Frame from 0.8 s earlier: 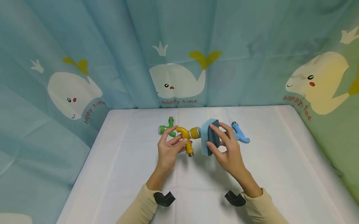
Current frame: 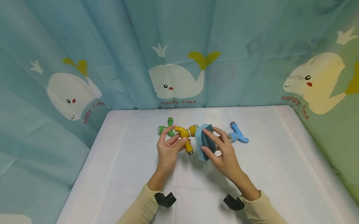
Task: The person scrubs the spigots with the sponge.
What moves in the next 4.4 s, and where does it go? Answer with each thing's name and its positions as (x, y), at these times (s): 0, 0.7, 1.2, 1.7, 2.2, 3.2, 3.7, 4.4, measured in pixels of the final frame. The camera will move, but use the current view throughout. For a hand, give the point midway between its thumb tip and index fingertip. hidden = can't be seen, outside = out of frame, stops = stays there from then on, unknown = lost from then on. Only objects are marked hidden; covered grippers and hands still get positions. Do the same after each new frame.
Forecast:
yellow spigot: (186, 134) (186, 136) (185, 136) (185, 135) (189, 139) (191, 137) (198, 127) (203, 128)
blue sponge: (205, 142) (201, 151) (206, 147) (203, 144) (205, 147) (217, 147) (232, 148) (234, 150)
left hand: (181, 133) (180, 137) (180, 136) (181, 137) (186, 140) (189, 136) (201, 128) (208, 127)
right hand: (204, 141) (198, 145) (201, 144) (200, 142) (201, 146) (216, 145) (231, 146) (235, 146)

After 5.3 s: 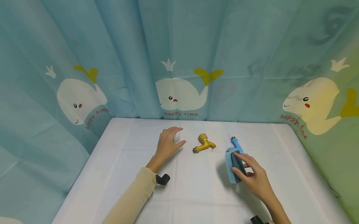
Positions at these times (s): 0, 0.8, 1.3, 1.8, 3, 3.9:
green spigot: hidden (170, 139) (169, 140) (177, 143) (193, 157) (186, 151)
blue sponge: (234, 165) (232, 169) (232, 170) (222, 163) (203, 160) (204, 159)
left hand: (184, 135) (171, 142) (168, 142) (175, 145) (192, 155) (184, 149)
right hand: (234, 162) (232, 164) (231, 165) (221, 160) (202, 157) (198, 158)

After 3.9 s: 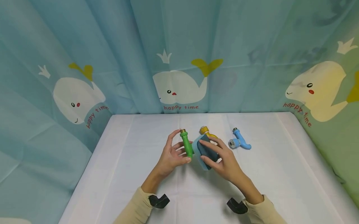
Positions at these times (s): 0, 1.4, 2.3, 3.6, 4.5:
green spigot: (187, 146) (187, 147) (192, 155) (190, 150) (191, 156)
left hand: (185, 144) (183, 143) (190, 150) (189, 150) (192, 157)

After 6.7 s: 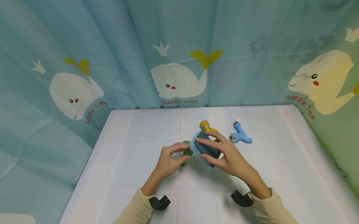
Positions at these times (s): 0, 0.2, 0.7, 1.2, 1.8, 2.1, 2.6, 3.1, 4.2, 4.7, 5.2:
blue sponge: (205, 149) (208, 147) (205, 149) (208, 141) (204, 151) (203, 153) (204, 147) (203, 151) (202, 148) (205, 144) (203, 144)
left hand: (191, 154) (190, 153) (190, 153) (189, 152) (189, 154) (188, 156) (186, 148) (190, 149) (189, 149) (190, 147) (190, 146)
right hand: (201, 148) (202, 147) (201, 148) (200, 147) (200, 146) (200, 148) (200, 145) (198, 149) (197, 155) (199, 153) (198, 151)

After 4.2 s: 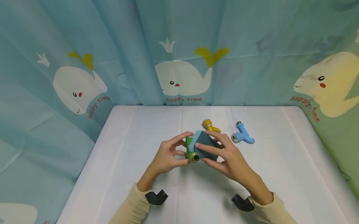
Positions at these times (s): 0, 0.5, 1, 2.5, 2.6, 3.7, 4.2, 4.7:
green spigot: (191, 151) (191, 146) (192, 148) (188, 145) (186, 141) stops
blue sponge: (205, 146) (208, 143) (206, 142) (203, 141) (200, 143) (210, 139) (208, 143) (215, 141)
left hand: (191, 147) (192, 145) (192, 144) (188, 141) (187, 139) (188, 143) (187, 139) (182, 139)
right hand: (200, 153) (202, 152) (201, 149) (198, 144) (196, 145) (207, 141) (206, 144) (214, 142)

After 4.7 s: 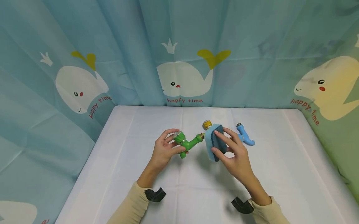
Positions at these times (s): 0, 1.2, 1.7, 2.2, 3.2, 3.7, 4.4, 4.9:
green spigot: (187, 144) (187, 141) (190, 147) (191, 146) (188, 146) (186, 141) (184, 137) (184, 137)
blue sponge: (215, 142) (209, 147) (203, 147) (205, 144) (201, 145) (203, 146) (205, 145) (203, 148)
left hand: (183, 140) (181, 138) (187, 142) (187, 142) (185, 140) (182, 137) (176, 130) (175, 130)
right hand: (214, 144) (207, 148) (198, 148) (200, 147) (198, 145) (198, 146) (202, 143) (203, 143)

